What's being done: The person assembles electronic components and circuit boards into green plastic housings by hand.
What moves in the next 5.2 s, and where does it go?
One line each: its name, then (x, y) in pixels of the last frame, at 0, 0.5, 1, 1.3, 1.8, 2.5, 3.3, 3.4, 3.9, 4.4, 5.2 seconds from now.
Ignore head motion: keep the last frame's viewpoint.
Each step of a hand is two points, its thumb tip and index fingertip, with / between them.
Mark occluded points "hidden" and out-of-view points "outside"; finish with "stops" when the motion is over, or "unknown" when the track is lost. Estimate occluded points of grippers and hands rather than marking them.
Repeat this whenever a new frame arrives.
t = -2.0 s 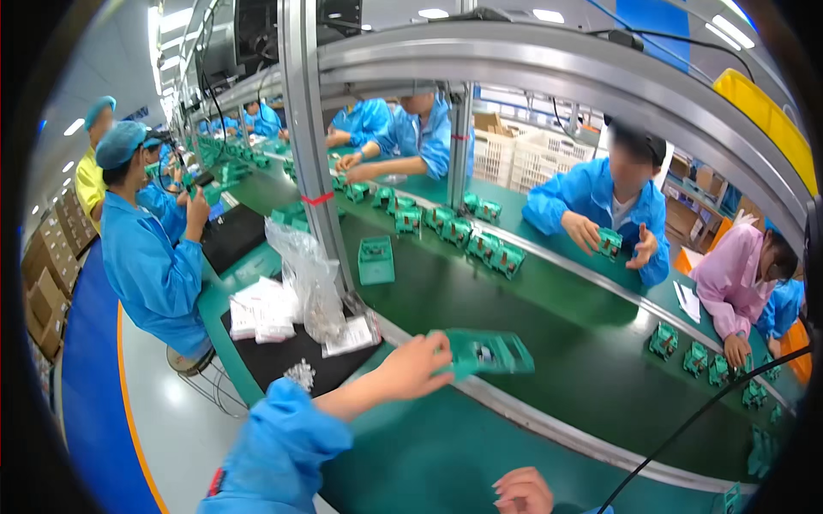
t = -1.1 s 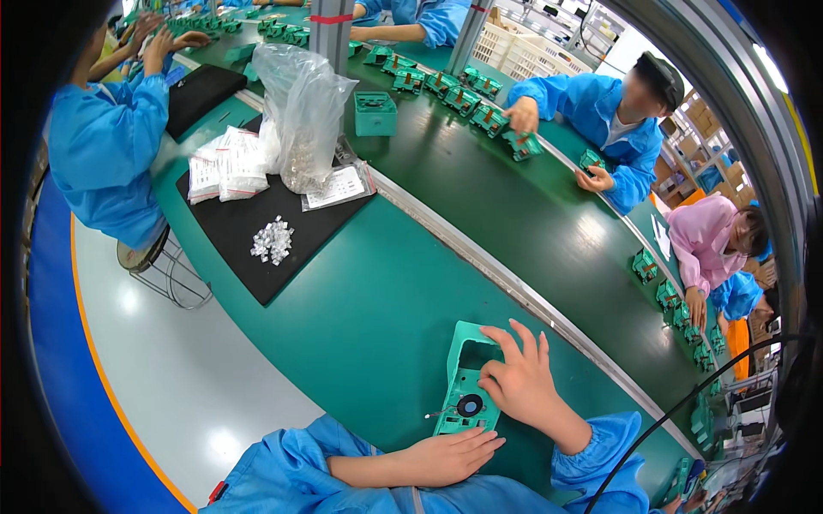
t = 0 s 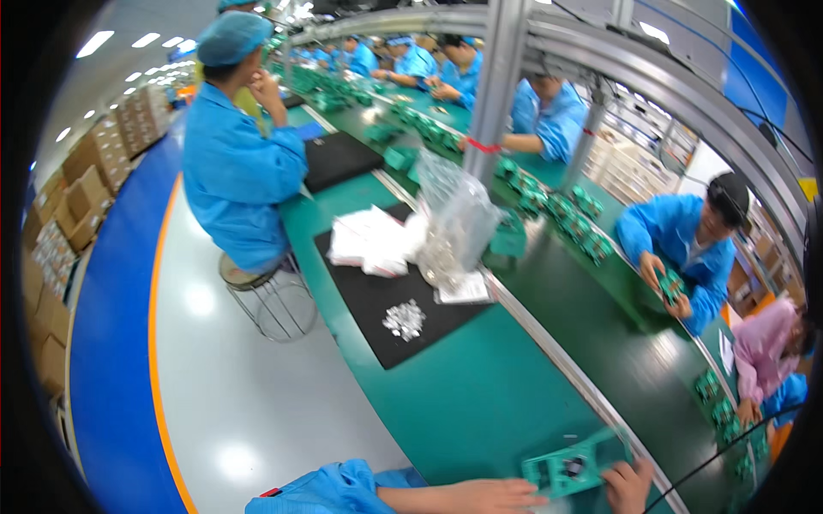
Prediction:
green plastic housing with speaker: (575, 466) hidden hidden hidden hidden outside stops
green plastic housing with speaker: (507, 236) (507, 236) (507, 236) (507, 236) (507, 236) (515, 236) (551, 462) (553, 464) (553, 450) (553, 456) (546, 459)
left hand: (506, 512)/(524, 505) (420, 318)/(402, 294) (411, 304)/(403, 303) (416, 301)/(410, 297) (541, 423)/(542, 430) (514, 261)/(509, 250) (536, 410)/(551, 423) (550, 416)/(568, 422) (528, 489)/(524, 496) outside/(545, 503) outside/(526, 513)

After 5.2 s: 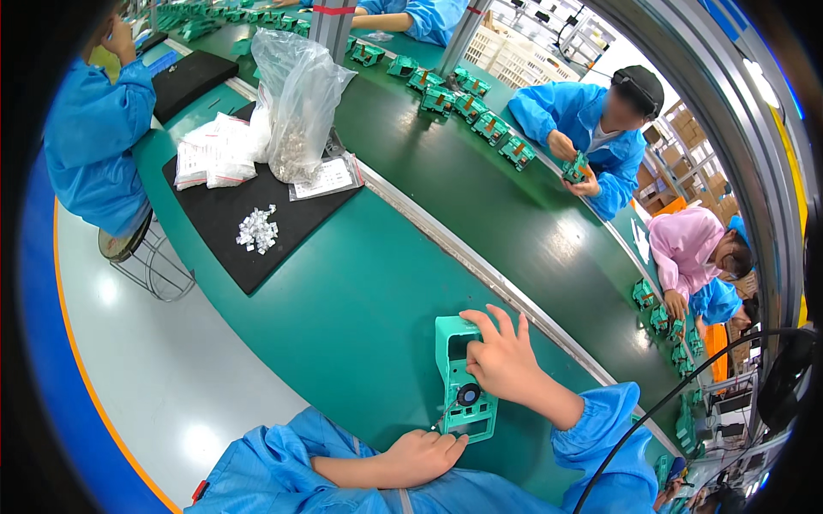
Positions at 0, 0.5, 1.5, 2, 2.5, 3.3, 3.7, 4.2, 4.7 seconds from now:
green plastic housing with speaker: (465, 379) (469, 379) (608, 415) (626, 416) stops
green plastic housing with speaker: (380, 58) (380, 58) (380, 58) (380, 58) (380, 58) (380, 58) (380, 58) (380, 58) (360, 89)
left hand: (446, 455)/(463, 439) (447, 451)/(463, 438) (428, 425)/(438, 421) (435, 357)/(444, 342) (454, 308)/(465, 303) (463, 315)/(467, 317) (463, 309)/(468, 314) (453, 228)/(457, 225) (350, 116)/(346, 110)
right hand: (477, 366)/(483, 365) (475, 366)/(477, 356) (581, 446)/(590, 444) (485, 377)/(496, 358) (457, 320)/(469, 310) (479, 315)/(484, 310) (477, 315)/(480, 311) (467, 308)/(476, 308) (467, 308)/(470, 307)

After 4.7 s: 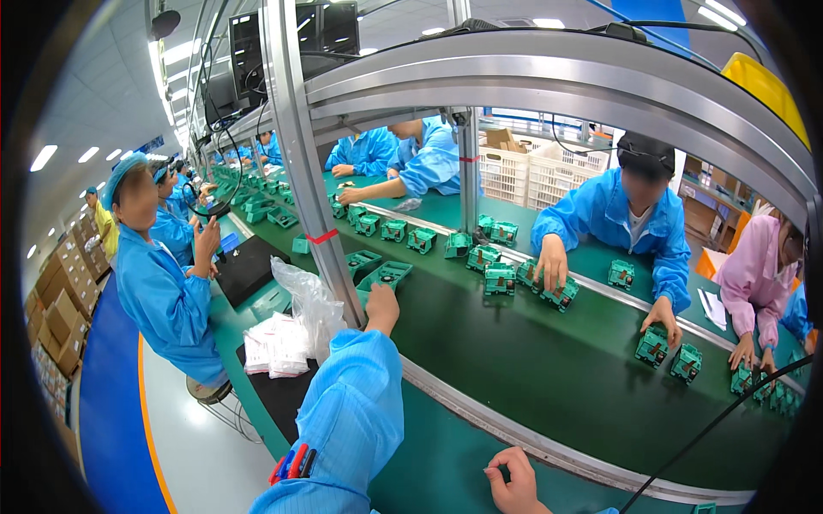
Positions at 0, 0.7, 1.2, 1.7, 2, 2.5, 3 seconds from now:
green plastic housing with speaker: (383, 279) outside outside outside outside stops
left hand: (389, 298)/(385, 293) (495, 500)/(510, 500) (499, 506)/(514, 509) (505, 513)/(520, 513) outside outside (501, 511)/outside
right hand: (494, 470)/(496, 469) (553, 507)/(555, 506) (545, 508)/(549, 507) (553, 510)/(557, 512) outside (554, 511)/(553, 511) (571, 513)/(559, 508)

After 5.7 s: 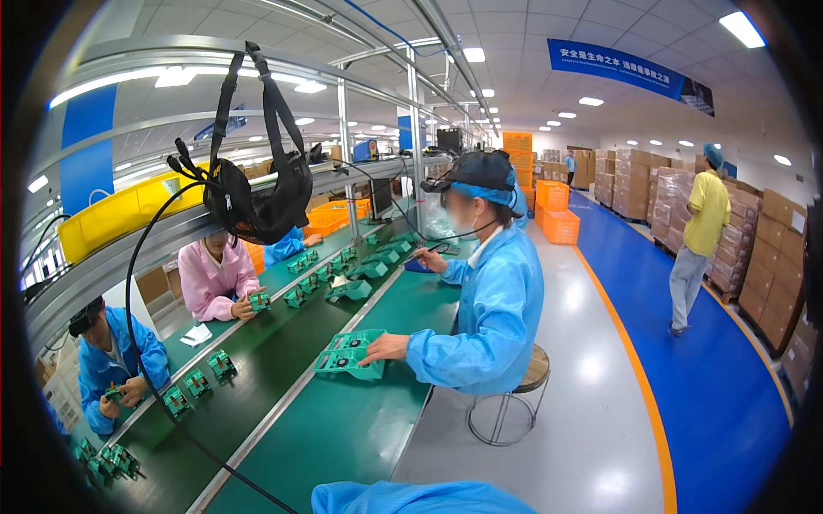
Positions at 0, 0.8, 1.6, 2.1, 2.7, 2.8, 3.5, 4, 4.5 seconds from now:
green plastic housing with speaker: hidden hidden hidden hidden hidden hidden (136, 501) outside outside

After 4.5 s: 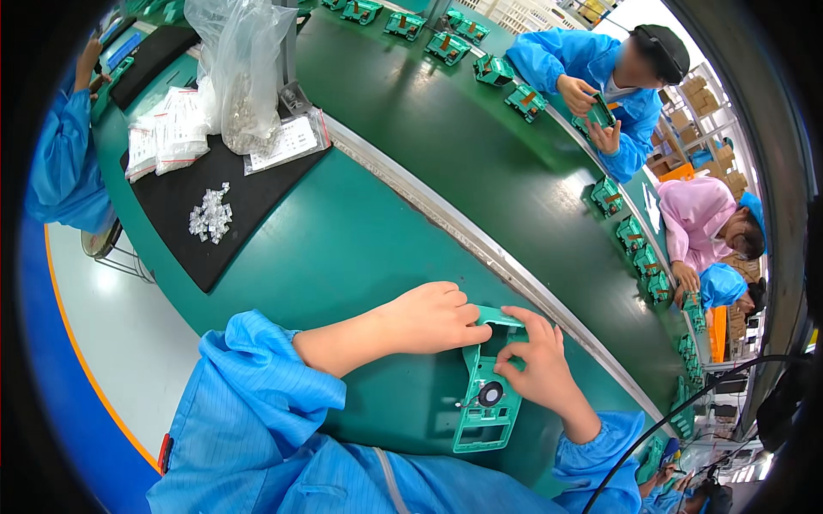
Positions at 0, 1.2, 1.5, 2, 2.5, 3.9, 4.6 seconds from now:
green plastic housing with speaker: (490, 382) (498, 383) (508, 394) (612, 381) (645, 449) (642, 439) (642, 439)
left hand: (463, 332)/(473, 331) (462, 332)/(478, 334) (458, 341)/(476, 346) (450, 307)/(459, 306) (450, 302)/(460, 294) (424, 303)/(427, 300) (441, 311)/(445, 305)
right hand: (501, 370)/(507, 368) (514, 351)/(512, 342) (532, 358)/(521, 356) (594, 423)/(602, 419) (615, 436)/(629, 434) (435, 309)/(441, 302) (447, 312)/(457, 306)

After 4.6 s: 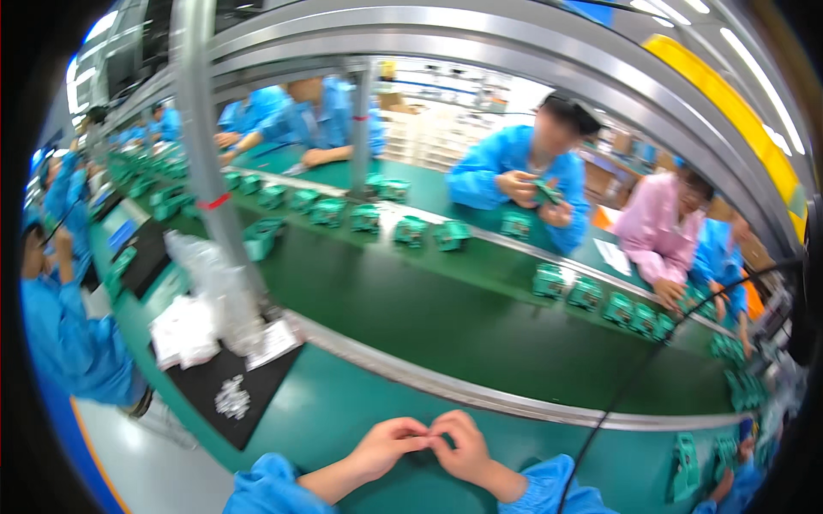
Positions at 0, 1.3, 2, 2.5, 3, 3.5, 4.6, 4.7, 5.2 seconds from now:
green plastic housing with speaker: (262, 236) (260, 239) (403, 270) (465, 451) (452, 463) (455, 462) hidden hidden hidden
left hand: (422, 441)/(426, 436) (280, 267)/(273, 258) (388, 316)/(380, 290) (433, 450)/(450, 449) (447, 453)/(458, 455) (452, 453)/(456, 455) (472, 450)/(488, 444) (450, 432)/(471, 423) (228, 406)/(219, 392)
right hand: (427, 440)/(433, 434) (431, 425)/(432, 424) (421, 447)/(423, 446) (506, 439)/(511, 436) (492, 446)/(492, 444) (491, 443)/(491, 439) (542, 436)/(525, 435) (556, 448)/(547, 438) unknown

